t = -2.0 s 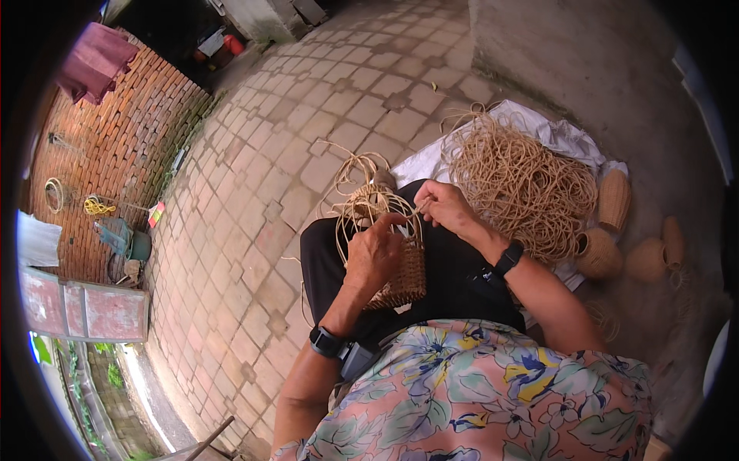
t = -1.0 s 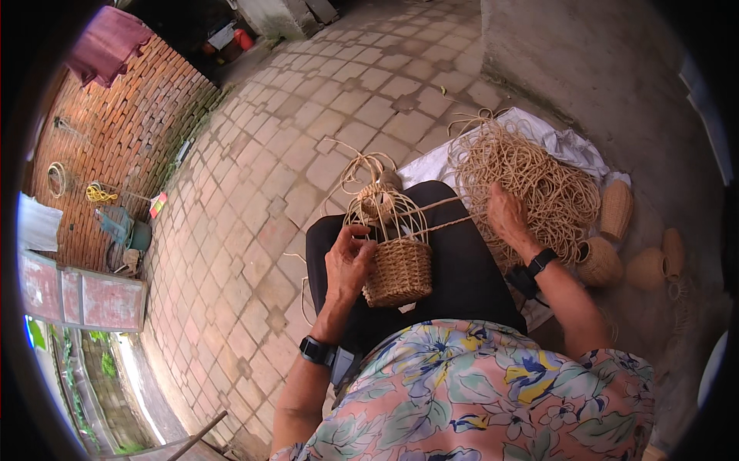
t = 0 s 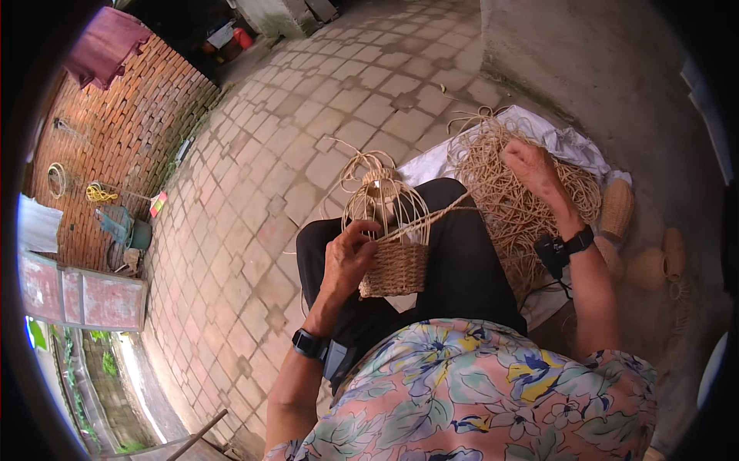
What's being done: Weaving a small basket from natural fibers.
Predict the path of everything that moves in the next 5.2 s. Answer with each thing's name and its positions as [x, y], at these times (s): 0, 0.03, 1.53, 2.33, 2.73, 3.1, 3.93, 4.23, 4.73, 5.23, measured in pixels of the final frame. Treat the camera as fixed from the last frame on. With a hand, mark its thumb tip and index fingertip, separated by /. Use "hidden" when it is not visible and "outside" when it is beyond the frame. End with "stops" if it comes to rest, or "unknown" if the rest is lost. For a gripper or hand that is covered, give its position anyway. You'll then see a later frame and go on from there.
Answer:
short twisted fiber strand: [445, 211] [444, 208] [362, 173] [427, 233] [385, 188] [407, 205] [416, 261] [432, 261] [429, 261] [428, 257]
left hand: [376, 247]/[378, 229] [375, 246]/[377, 229] [373, 250]/[372, 243] [387, 238]/[388, 234] [386, 239]/[383, 229] [378, 240]/[373, 228] [365, 240]/[364, 228] [392, 235]/[396, 220] [387, 231]/[386, 217] [366, 230]/[362, 221]
right hand: [494, 172]/[497, 173] [500, 163]/[503, 162] [363, 209]/[364, 208] [435, 220]/[435, 228] [387, 204]/[388, 200] [405, 215]/[404, 205] [409, 218]/[411, 201] [433, 229]/[434, 229] [412, 217]/[414, 202] [429, 226]/[430, 227]

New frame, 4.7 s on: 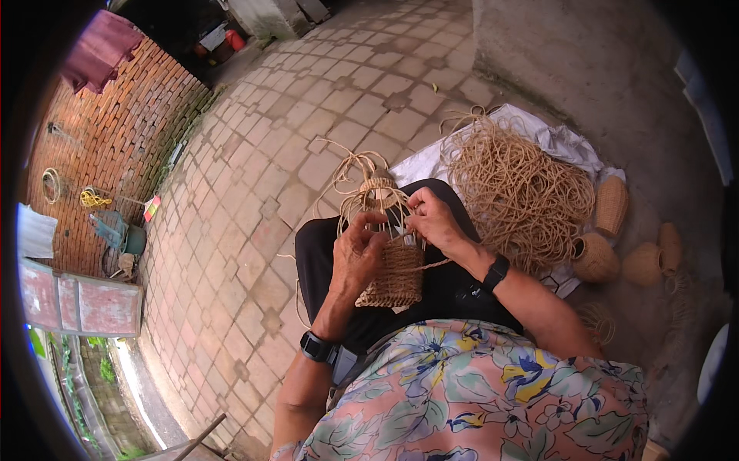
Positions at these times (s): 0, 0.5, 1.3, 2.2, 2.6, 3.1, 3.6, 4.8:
short twisted fiber strand: [425, 266] [424, 262] [429, 266] [434, 264] [408, 266] [366, 228] [346, 185] [387, 217]
left hand: [382, 237]/[382, 222] [361, 236]/[357, 226] [357, 243]/[356, 239] [317, 252]/[317, 238] [349, 263]/[347, 257] [347, 247]/[352, 246] [363, 242]/[368, 243] [371, 262]/[369, 267]
right hand: [408, 221]/[409, 206] [425, 230]/[426, 231] [422, 240]/[413, 240] [432, 226]/[436, 221] [428, 267]/[422, 269] [358, 227]/[356, 241] [339, 199]/[338, 204] [407, 226]/[405, 236]

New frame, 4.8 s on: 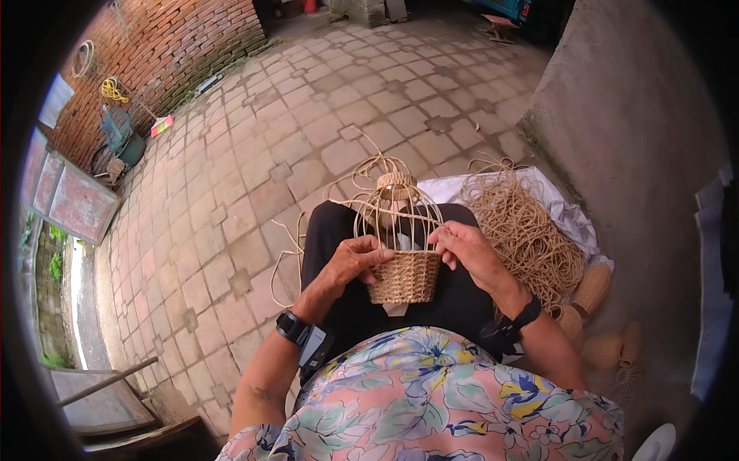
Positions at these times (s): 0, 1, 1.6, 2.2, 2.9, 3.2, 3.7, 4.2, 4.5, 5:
small partly woven basket: [402, 257] [411, 254] [398, 256] [400, 254] [408, 254] [399, 256] [398, 254] [404, 257] [391, 256] [387, 253]
short twisted fiber strand: [421, 219] [431, 223] [412, 215] [429, 222] [433, 226] [396, 187] [424, 217] [439, 248] [433, 281] [422, 310]
left hand: [390, 255]/[384, 259] [401, 232]/[403, 219] [389, 239]/[382, 241] [390, 241]/[381, 243] [397, 233]/[392, 233] [391, 240]/[380, 242] [389, 238]/[378, 234] [406, 235]/[404, 231] [393, 237]/[373, 238] [369, 253]/[364, 248]
right hand: [439, 234]/[431, 243] [446, 238]/[449, 230] [425, 198]/[420, 203] [444, 234]/[447, 225] [453, 218]/[451, 222] [411, 205]/[413, 206] [436, 229]/[438, 229] [457, 244]/[448, 251] [465, 291]/[451, 290] [492, 286]/[490, 292]

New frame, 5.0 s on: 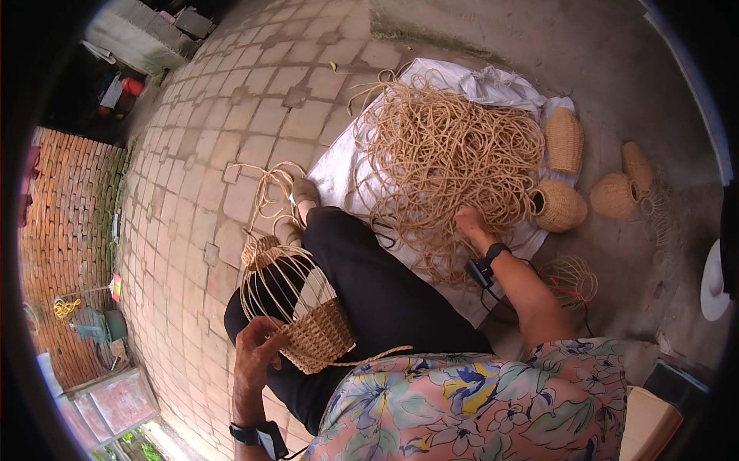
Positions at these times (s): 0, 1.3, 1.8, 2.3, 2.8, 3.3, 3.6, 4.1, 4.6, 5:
small partly woven basket: [304, 316] [302, 308] [294, 336] stops
long twisted fiber strand: [461, 216] [391, 239] [288, 331] [202, 326] [215, 343] [264, 324] [306, 276] [253, 346] [328, 262] [339, 250]
left hand: [284, 338]/[280, 332] [268, 333]/[259, 320] [251, 368]/[272, 367] [162, 363]/[167, 364] [168, 373]/[165, 368] [169, 377]/[167, 372] [182, 389]/[182, 387] [215, 346]/[207, 340] [205, 322]/[202, 314] [208, 326]/[205, 318]
right hand: [456, 217]/[459, 224] [392, 242]/[395, 240] [329, 303]/[327, 295] [470, 123]/[472, 129] [480, 105]/[479, 99] [430, 178]/[436, 180] [557, 28]/[554, 29] [284, 318]/[249, 286] [462, 193]/[468, 200] [515, 174]/[522, 176]

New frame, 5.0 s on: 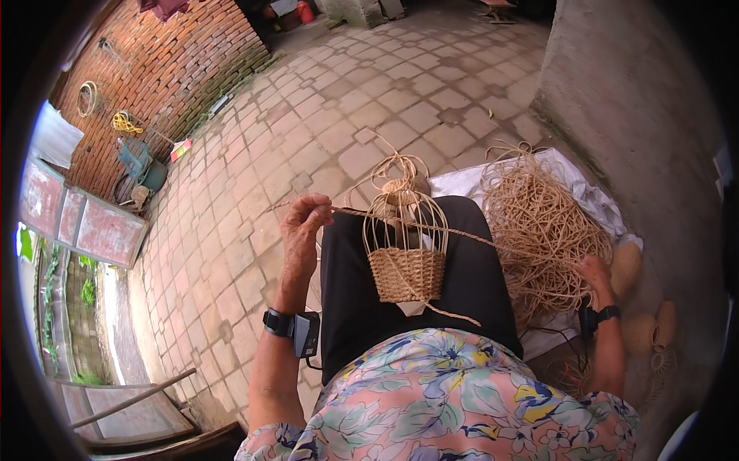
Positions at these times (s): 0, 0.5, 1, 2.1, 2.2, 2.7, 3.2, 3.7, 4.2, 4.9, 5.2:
small partly woven basket: [406, 256] [406, 256] [412, 265] [426, 269] [424, 267] [419, 258] [414, 259] [415, 257] [401, 260] [415, 263] [416, 266]
long twisted fiber strand: [456, 232] [465, 252] [478, 235] [441, 241] [442, 239] [422, 230] [421, 235] [380, 223] [411, 225] [452, 235] [450, 242]
left hand: [324, 205]/[325, 198] [399, 222]/[400, 216] [437, 240]/[444, 222] [430, 236]/[443, 223] [432, 235]/[446, 224] [403, 230]/[403, 203] [404, 237]/[416, 218] [338, 229]/[340, 221] [390, 241]/[398, 232] [414, 239]/[432, 223] [422, 242]/[442, 228]
right hand: [583, 265]/[587, 269] [502, 230]/[505, 214] [490, 237]/[488, 237] [448, 248]/[450, 244] [446, 246]/[449, 241] [432, 240]/[435, 233] [433, 219]/[437, 207] [450, 217]/[447, 210] [427, 216]/[429, 197] [463, 240]/[464, 239] [447, 241]/[450, 240]

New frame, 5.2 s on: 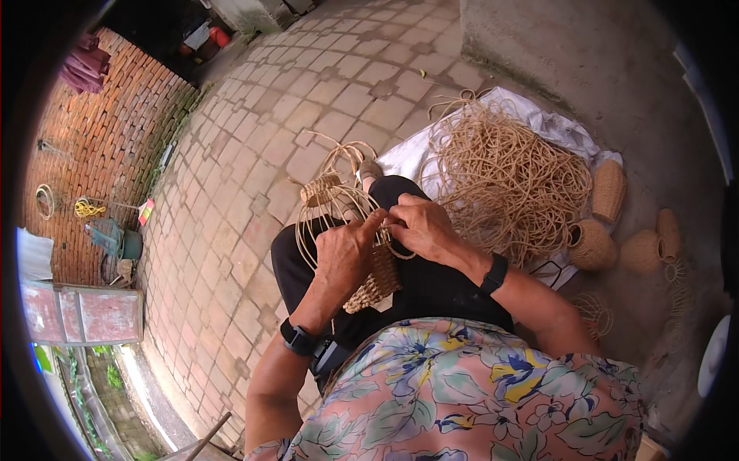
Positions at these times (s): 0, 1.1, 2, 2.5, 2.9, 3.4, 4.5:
long twisted fiber strand: [396, 227] [358, 237] [338, 237] [344, 238] [354, 250] stops
left hand: [366, 237]/[382, 217] [346, 249]/[350, 220] [339, 264]/[342, 254] [353, 257]/[351, 257] [354, 255]/[349, 256] [346, 267]/[331, 242] [337, 267]/[340, 235]
right hand: [394, 226]/[397, 224] [370, 242]/[368, 238] [354, 258]/[353, 253] [354, 238]/[343, 229] [355, 261]/[356, 257] [366, 249]/[363, 250] [365, 248]/[356, 245]

